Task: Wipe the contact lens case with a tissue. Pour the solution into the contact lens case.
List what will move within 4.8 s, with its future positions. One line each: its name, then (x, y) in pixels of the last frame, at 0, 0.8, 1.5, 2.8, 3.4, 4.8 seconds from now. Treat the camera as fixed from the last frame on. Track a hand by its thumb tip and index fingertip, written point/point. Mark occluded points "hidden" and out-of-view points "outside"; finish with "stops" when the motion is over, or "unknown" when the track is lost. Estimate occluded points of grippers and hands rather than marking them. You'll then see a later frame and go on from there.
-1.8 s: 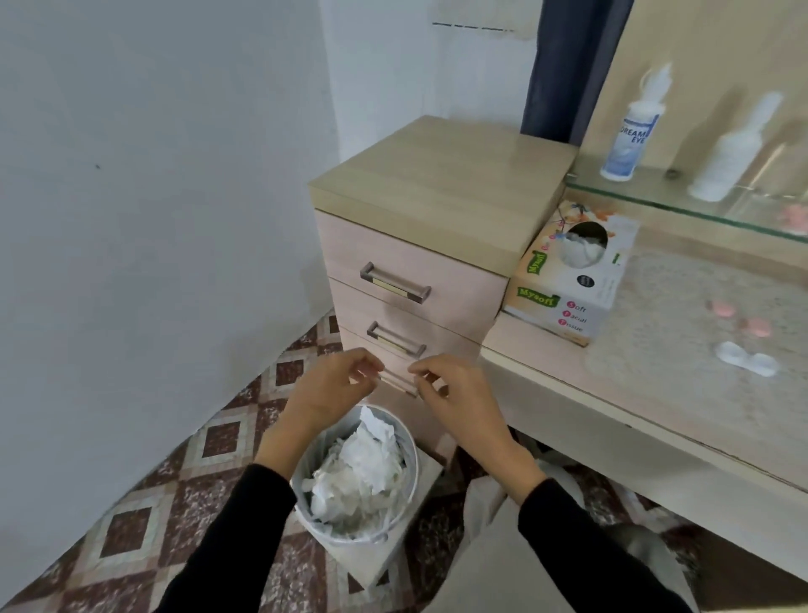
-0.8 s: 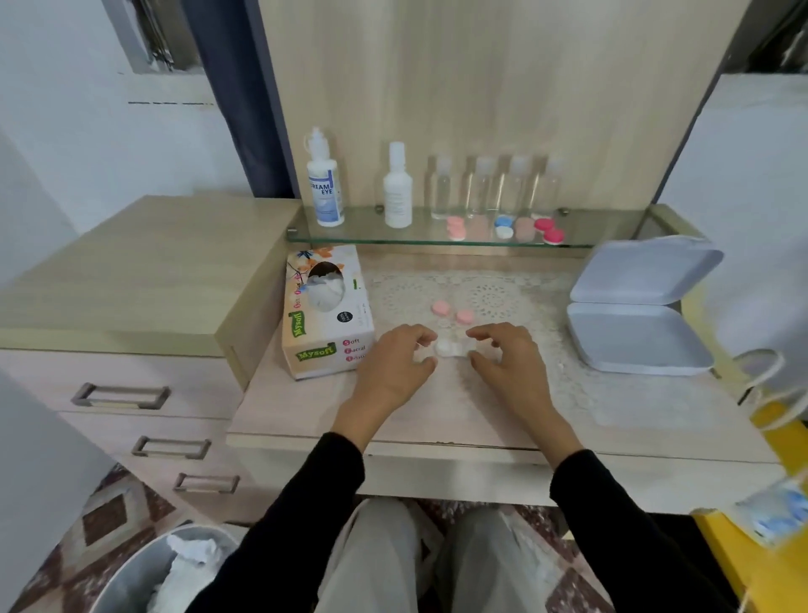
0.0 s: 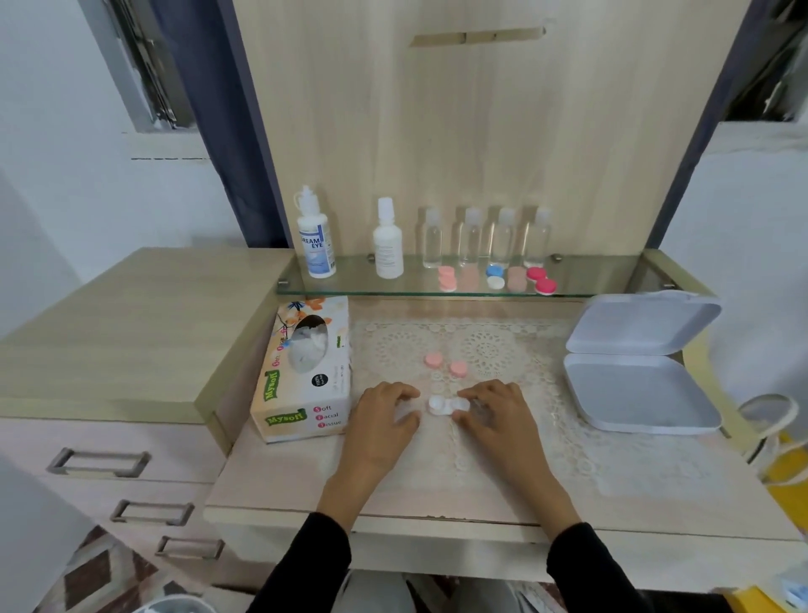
plain white solution bottle: (389, 245) (389, 245) (389, 251) (395, 379) stops
small white bottle cap: (385, 209) (385, 209) (389, 216) hidden hidden (396, 337)
left hand: (417, 411)/(419, 392) (394, 267)/(371, 247) (402, 263)/(379, 248) (416, 391)/(397, 369) stops
right hand: (456, 409)/(457, 396) (463, 408)/(460, 391) (487, 408)/(500, 395) (367, 339)/(403, 331) (413, 337)/(384, 353) (399, 348)/(384, 333)

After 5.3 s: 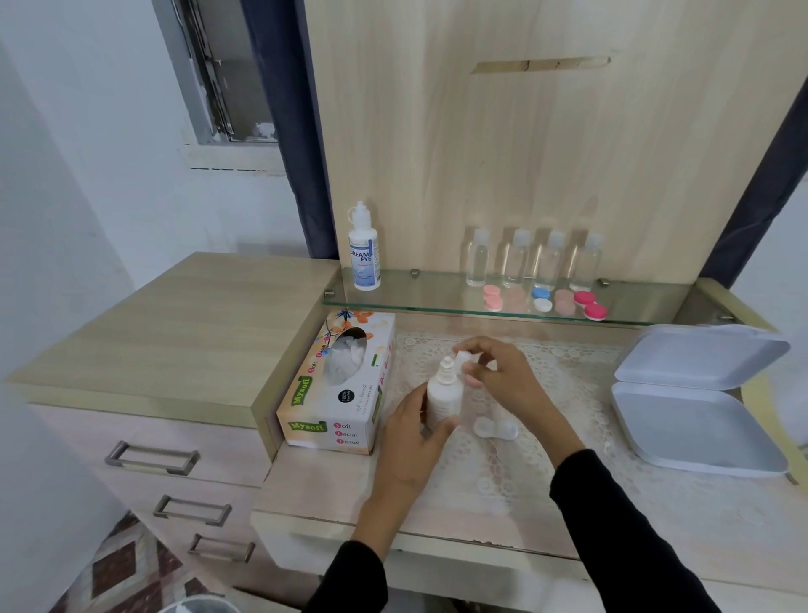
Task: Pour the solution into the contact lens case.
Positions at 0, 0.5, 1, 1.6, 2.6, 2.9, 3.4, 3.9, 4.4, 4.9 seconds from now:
plain white solution bottle: (444, 396) (444, 397) (462, 386) (541, 391) (523, 406) (523, 406) (522, 406) (525, 406) (557, 411) (554, 410)
small white bottle cap: (465, 360) hidden hidden (454, 391) stops
left hand: (461, 414)/(441, 383) (459, 418)/(438, 384) (464, 428)/(446, 392) (489, 434)/(485, 414) stops
right hand: (466, 365)/(454, 350) (467, 377)/(458, 354) (448, 402)/(457, 376) (536, 422)/(548, 377) (551, 426)/(529, 386) (547, 436)/(531, 388) (544, 423)/(526, 386) (549, 427)/(532, 386) (569, 430)/(562, 390) (577, 419)/(560, 388)

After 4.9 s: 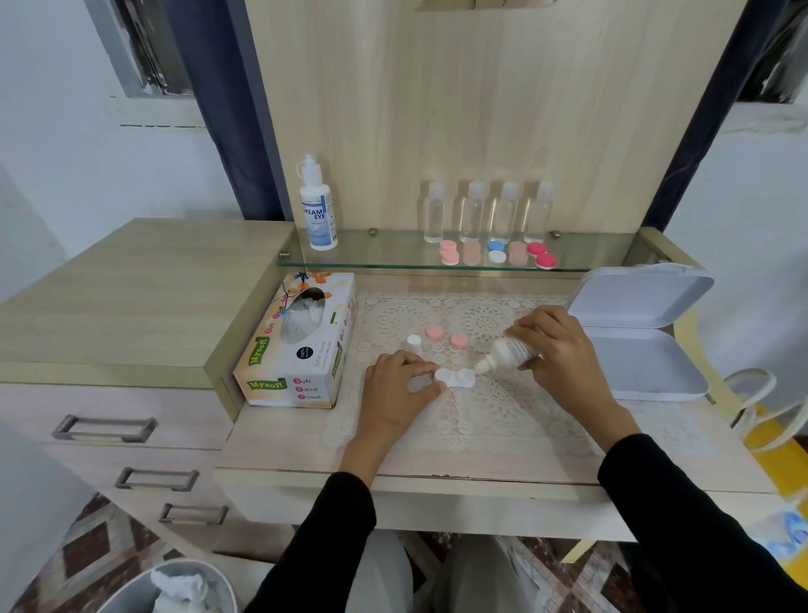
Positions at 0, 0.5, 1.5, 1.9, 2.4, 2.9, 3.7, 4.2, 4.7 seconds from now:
plain white solution bottle: (508, 354) (507, 353) (533, 324) (536, 328) stops
pink lens case lid: (434, 332) (434, 332) (434, 332) (434, 332) (434, 332) (434, 332) (438, 334) (440, 368) (442, 378)
left hand: (446, 381)/(441, 364) (444, 382)/(440, 363) (445, 382)/(441, 364) (445, 382)/(440, 363) (447, 382)/(439, 362) (442, 382)/(439, 363) (434, 333)/(439, 319) (443, 369)/(446, 354) (444, 381)/(448, 365)
right hand: (530, 362)/(513, 333) (525, 360)/(511, 333) (513, 333)/(537, 317) (511, 344)/(534, 322) (474, 381)/(489, 354) (457, 389)/(463, 371) stops

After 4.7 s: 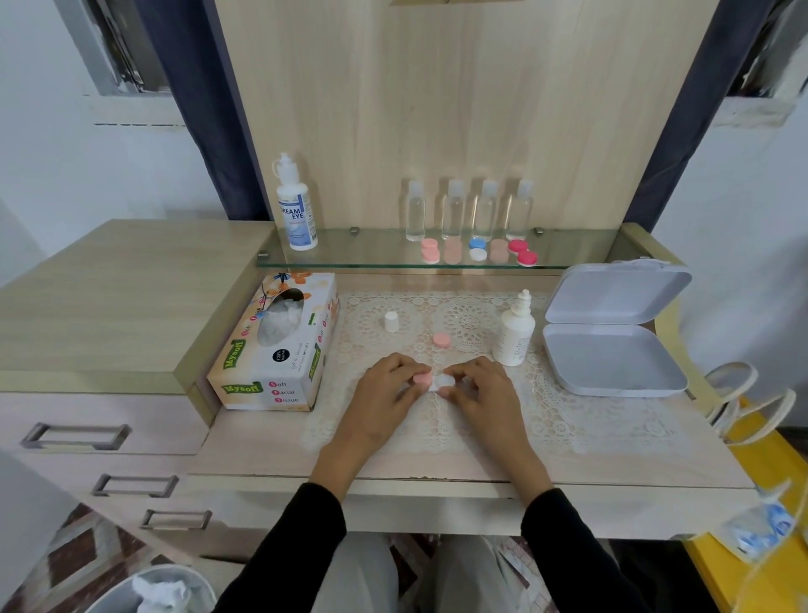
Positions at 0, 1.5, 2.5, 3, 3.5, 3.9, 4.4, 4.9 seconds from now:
pink lens case lid: (441, 340) (441, 340) (441, 340) (441, 340) (445, 348) (446, 379) stops
right hand: (440, 387)/(444, 374) (440, 388)/(443, 374) (440, 389)/(444, 374) (440, 367)/(444, 354) (449, 354)/(440, 344) (447, 383)/(439, 371) (442, 386)/(434, 375) (426, 394)/(444, 378)

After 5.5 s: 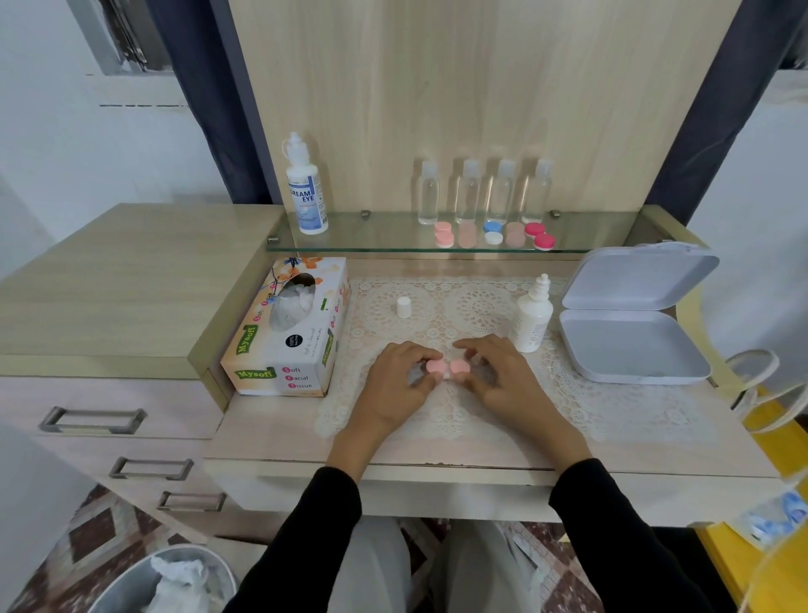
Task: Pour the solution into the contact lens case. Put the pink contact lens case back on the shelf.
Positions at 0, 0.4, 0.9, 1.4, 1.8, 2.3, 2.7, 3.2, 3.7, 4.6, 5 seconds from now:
white contact lens case base: (448, 372) (448, 371) (448, 371) (447, 372) (447, 371) (453, 362) (453, 363) (454, 346) (422, 242) (416, 233) (417, 236)
pink lens case lid: (437, 365) (437, 366) (437, 366) (436, 365) (436, 366) (447, 350) (448, 351) (451, 335) (422, 231) (416, 224) (417, 226)
pink lens case lid: (460, 367) (460, 366) (460, 367) (459, 367) (458, 366) (461, 365) (462, 365) (456, 350) (422, 244) (416, 233) (417, 236)
left hand: (443, 372)/(442, 356) (440, 372)/(441, 355) (441, 372)/(441, 355) (442, 372)/(441, 354) (441, 371)/(442, 353) (435, 370)/(429, 351) (427, 372)/(412, 336) stops
right hand: (450, 375)/(454, 352) (457, 375)/(456, 361) (459, 373)/(456, 363) (455, 374)/(455, 363) (452, 372)/(460, 367) (445, 373)/(468, 370) (459, 375)/(466, 367) (451, 359)/(461, 354) (420, 247)/(432, 249) (416, 232)/(437, 225) (437, 233)/(458, 239)

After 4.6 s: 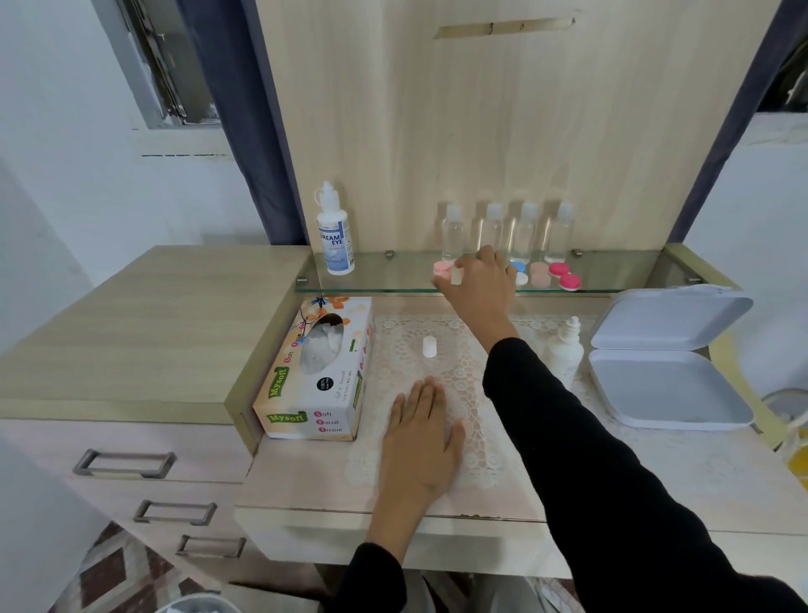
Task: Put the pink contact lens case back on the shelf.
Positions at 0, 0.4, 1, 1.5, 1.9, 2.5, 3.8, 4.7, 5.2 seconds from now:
light pink contact lens case: (468, 273) (468, 273) (468, 272) (473, 311) (482, 404) stops
left hand: (462, 412)/(436, 373) (460, 418)/(437, 374) (459, 417)/(437, 375) (462, 420)/(438, 375) (458, 414)/(436, 375) (462, 416)/(447, 381) (479, 414)/(469, 396) (479, 412)/(465, 398) (475, 407)/(472, 390)
right hand: (441, 272)/(462, 265) (462, 274)/(482, 279) (464, 278)/(480, 285) (475, 323)/(484, 318) (491, 406)/(488, 394) (492, 415)/(488, 397) stops

